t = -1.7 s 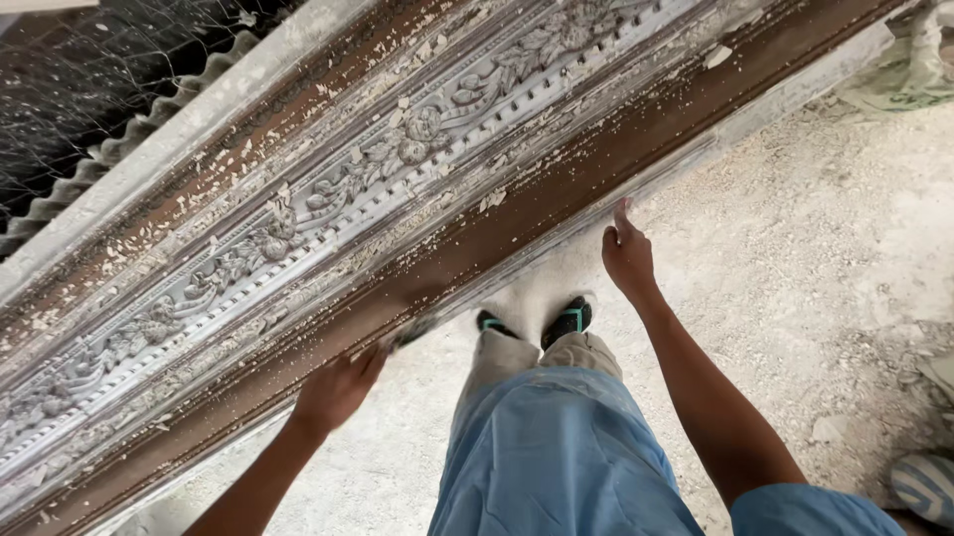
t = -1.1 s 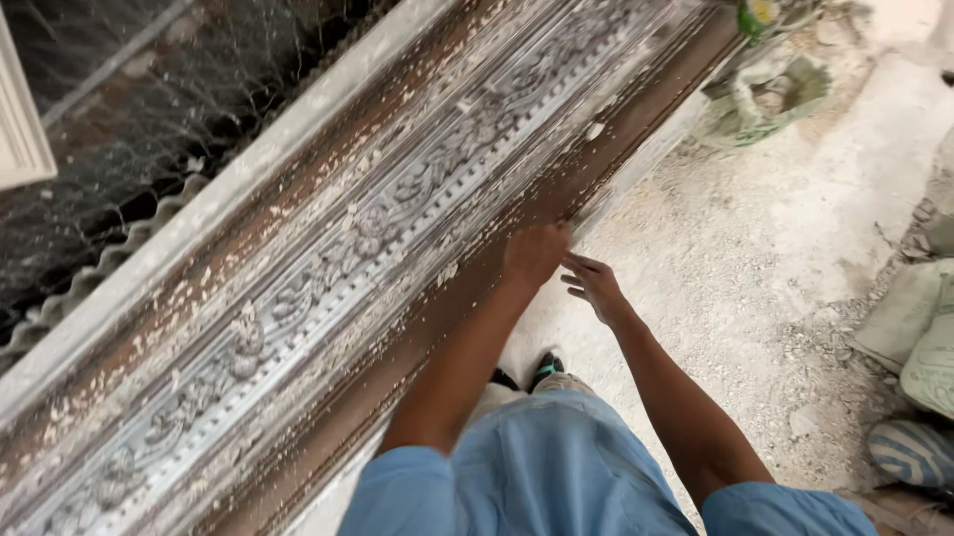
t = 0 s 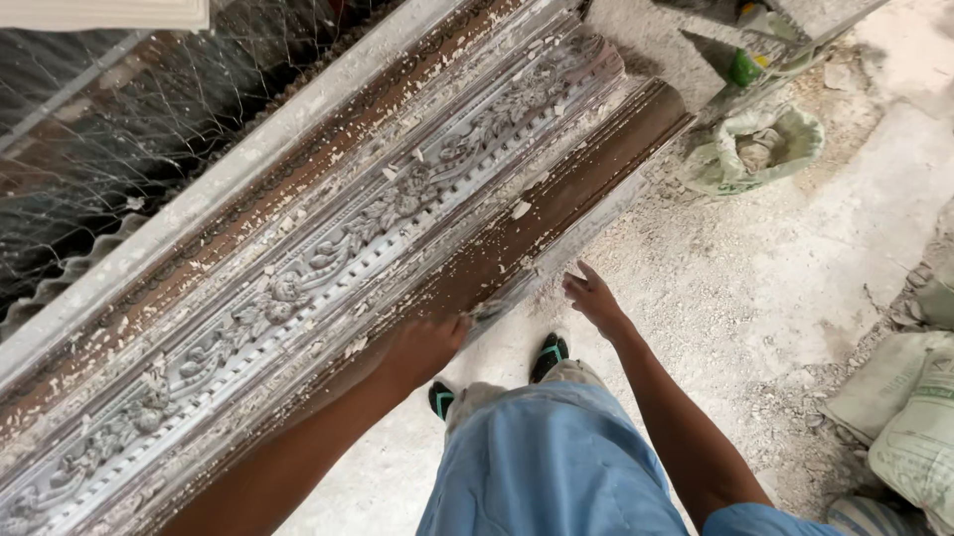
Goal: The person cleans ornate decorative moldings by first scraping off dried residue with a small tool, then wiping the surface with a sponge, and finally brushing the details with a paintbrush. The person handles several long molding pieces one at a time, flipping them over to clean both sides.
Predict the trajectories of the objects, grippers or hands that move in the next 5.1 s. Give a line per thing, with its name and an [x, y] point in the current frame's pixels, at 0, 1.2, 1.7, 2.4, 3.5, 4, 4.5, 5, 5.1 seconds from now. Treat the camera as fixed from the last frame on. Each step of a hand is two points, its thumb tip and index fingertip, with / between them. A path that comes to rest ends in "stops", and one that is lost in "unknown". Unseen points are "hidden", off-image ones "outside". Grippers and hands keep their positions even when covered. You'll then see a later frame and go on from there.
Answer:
small putty knife with purple handle: [477, 316] [520, 323] [503, 224] [483, 280] outside outside outside outside outside
left hand: [452, 336]/[468, 312] [519, 340]/[512, 335] [500, 244]/[496, 229] [484, 314]/[469, 295] outside outside outside outside outside
right hand: [561, 275]/[575, 255] [591, 281]/[582, 279] [583, 269]/[577, 267] [596, 271]/[588, 267] [273, 522]/[276, 515] outside outside outside outside

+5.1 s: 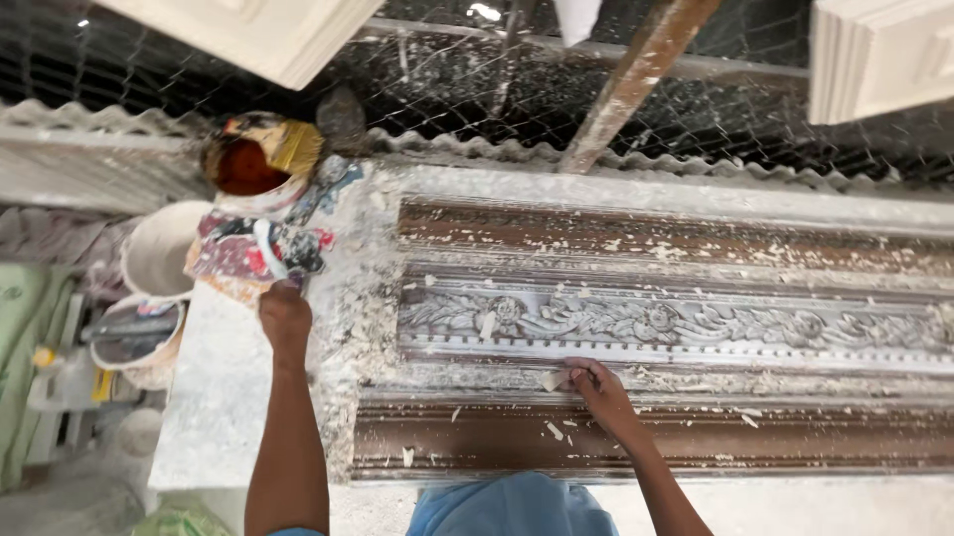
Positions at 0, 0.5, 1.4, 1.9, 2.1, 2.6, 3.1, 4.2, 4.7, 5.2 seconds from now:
long brown patterned molding: [715, 250] [781, 256] [735, 230] [712, 224] [712, 224] [791, 277] [835, 252] [750, 208] [738, 196] [729, 198]
left hand: [290, 283]/[282, 278] [419, 227]/[404, 220] [443, 216]/[407, 210] [582, 282]/[584, 276] [606, 304]/[612, 294] [547, 290]/[572, 263] [523, 236]/[533, 229] [533, 188]/[527, 174] [539, 180]/[512, 150] [559, 184]/[504, 133]
right hand: [577, 371]/[567, 363] [621, 329]/[612, 322] [664, 230]/[662, 257] [656, 213]/[703, 231] [652, 220]/[698, 235] [787, 286]/[774, 280] [934, 236]/[926, 241] [878, 196]/[884, 206] [886, 177]/[892, 202] [893, 164]/[891, 186]

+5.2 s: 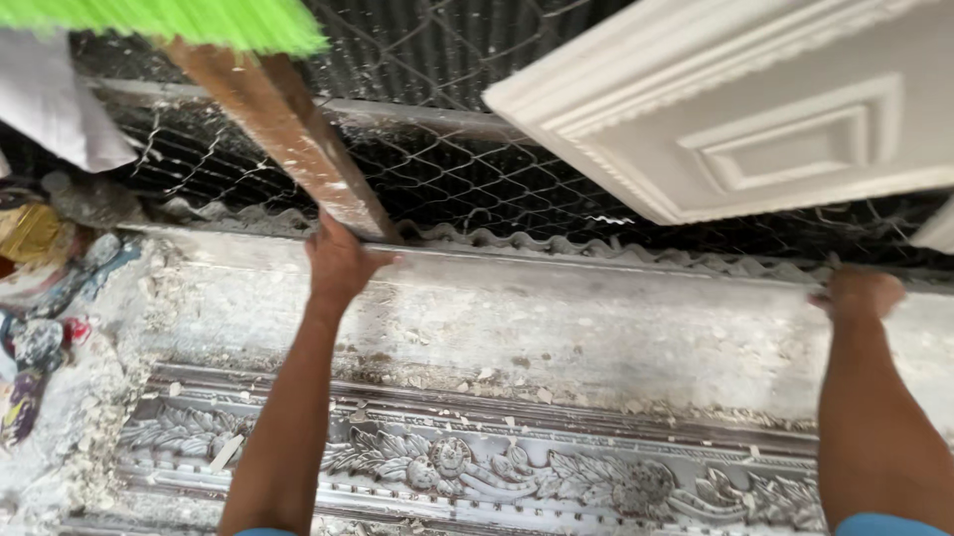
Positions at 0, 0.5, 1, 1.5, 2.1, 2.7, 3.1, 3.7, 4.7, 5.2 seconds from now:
long brown patterned molding: [626, 280] [621, 277] [661, 269] [661, 269] [661, 269] [661, 269] [661, 269] [661, 269] [661, 269] hidden
long silver ornate floral molding: [596, 479] [596, 479] [632, 454] [623, 434] [645, 464] [662, 412] [640, 430] [683, 512] [611, 279] [633, 268]
left hand: [398, 262]/[322, 206] [368, 253]/[293, 214] [197, 397]/[161, 393] [161, 402]/[142, 383] [186, 360]/[168, 345] outside/[458, 529] [450, 451]/[467, 424] outside/[422, 517] [397, 271]/[425, 258] [429, 235]/[430, 223]
right hand: [838, 250]/[839, 276] [856, 272]/[849, 270] [717, 509]/[691, 511] [591, 501]/[580, 501] [612, 492]/[642, 498] [596, 383]/[654, 417] [590, 404]/[613, 418] outside [885, 292]/[880, 294] [877, 248]/[855, 269]

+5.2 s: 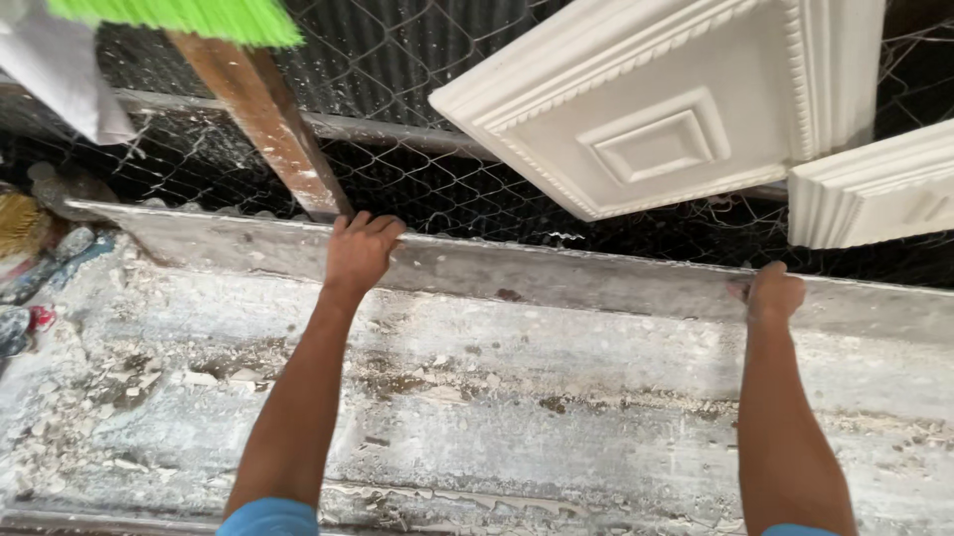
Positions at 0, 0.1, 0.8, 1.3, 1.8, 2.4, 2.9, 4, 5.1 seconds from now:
long silver ornate floral molding: [581, 280] [575, 274] [549, 242] stops
long smooth brown molding: [134, 527] [134, 527] outside outside outside outside outside [576, 328] [458, 263]
left hand: [394, 242]/[395, 231] [393, 237]/[396, 226] [265, 498]/[248, 473] [58, 533]/[32, 524] [60, 478]/[60, 483] outside outside/[341, 519] [322, 307]/[336, 294] [389, 335]/[358, 303]
right hand: [777, 258]/[761, 276] [780, 253]/[764, 271] [517, 532]/[525, 508] outside outside [500, 503]/[480, 525] outside [813, 332]/[852, 334] [531, 362]/[535, 359]

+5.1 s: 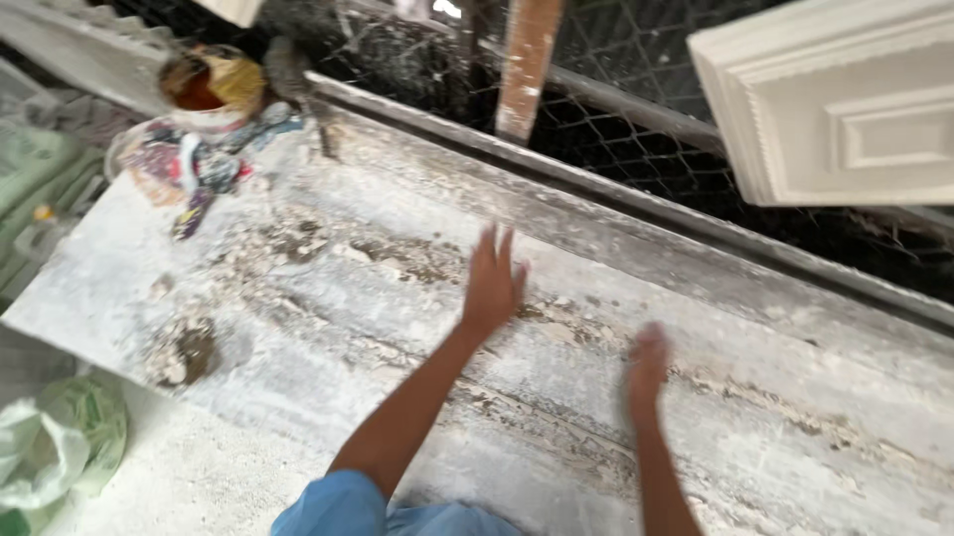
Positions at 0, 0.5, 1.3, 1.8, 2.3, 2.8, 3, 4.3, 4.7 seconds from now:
small putty knife with purple handle: [203, 197] [203, 197] [203, 197] [203, 197] [261, 216] [219, 249] [116, 361] [127, 336] [273, 360]
orange plastic scraper: [152, 182] [152, 182] [166, 185] [35, 191] [258, 335] [270, 428] [248, 480] [233, 451] [252, 424]
left hand: [526, 265]/[508, 228] [337, 290]/[324, 270] [189, 168]/[192, 168] [112, 205]/[116, 196] [267, 237]/[263, 207] [199, 269]/[211, 243] [71, 374]/[113, 361] [93, 337]/[134, 334] [240, 363]/[266, 358]
right hand: [641, 330]/[643, 330] [403, 319]/[386, 313] [308, 331]/[310, 328] [269, 322]/[292, 300] [331, 379]/[353, 381] [325, 482]/[356, 474] [292, 534]/[335, 517] [265, 511]/[300, 501] [281, 484]/[320, 479]

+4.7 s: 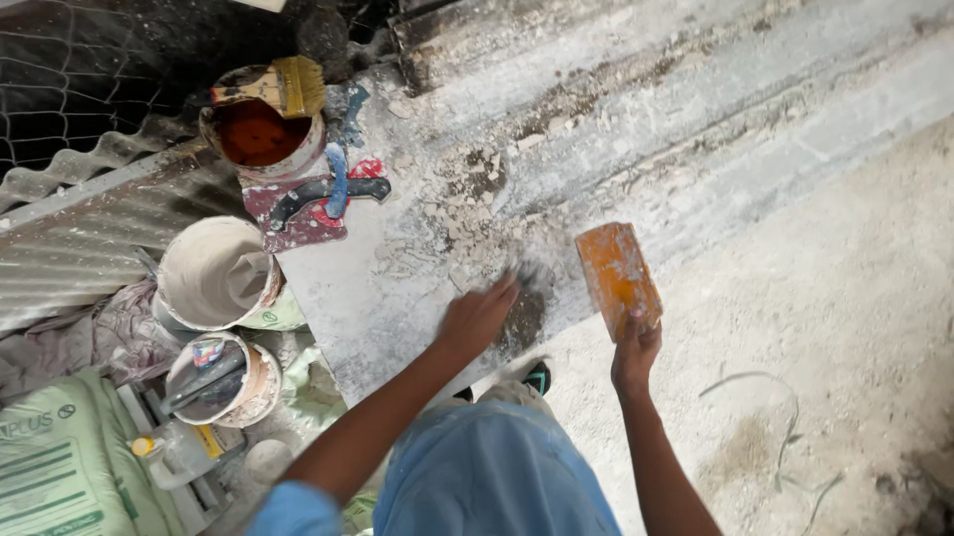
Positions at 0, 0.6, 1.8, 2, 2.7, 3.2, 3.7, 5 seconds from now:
small putty knife with purple handle: [517, 281] [507, 244] [451, 231] [485, 212] [434, 217] [475, 194] [457, 230] [457, 230]
orange plastic scraper: [619, 278] [607, 269] [608, 256] [604, 240] [605, 236] [602, 200] [419, 148] [439, 142]
left hand: [495, 310]/[507, 289] [491, 266]/[495, 263] [435, 258]/[445, 249] [464, 235]/[474, 226] [414, 245]/[427, 228] [459, 219]/[466, 201] [424, 175]/[402, 171] [426, 164]/[416, 160]
right hand: [636, 313]/[638, 297] [603, 302]/[601, 316] [605, 292]/[606, 304] [601, 274]/[602, 289] [603, 266]/[602, 268] [601, 234]/[599, 254] [522, 232]/[509, 197] [637, 180]/[632, 170]

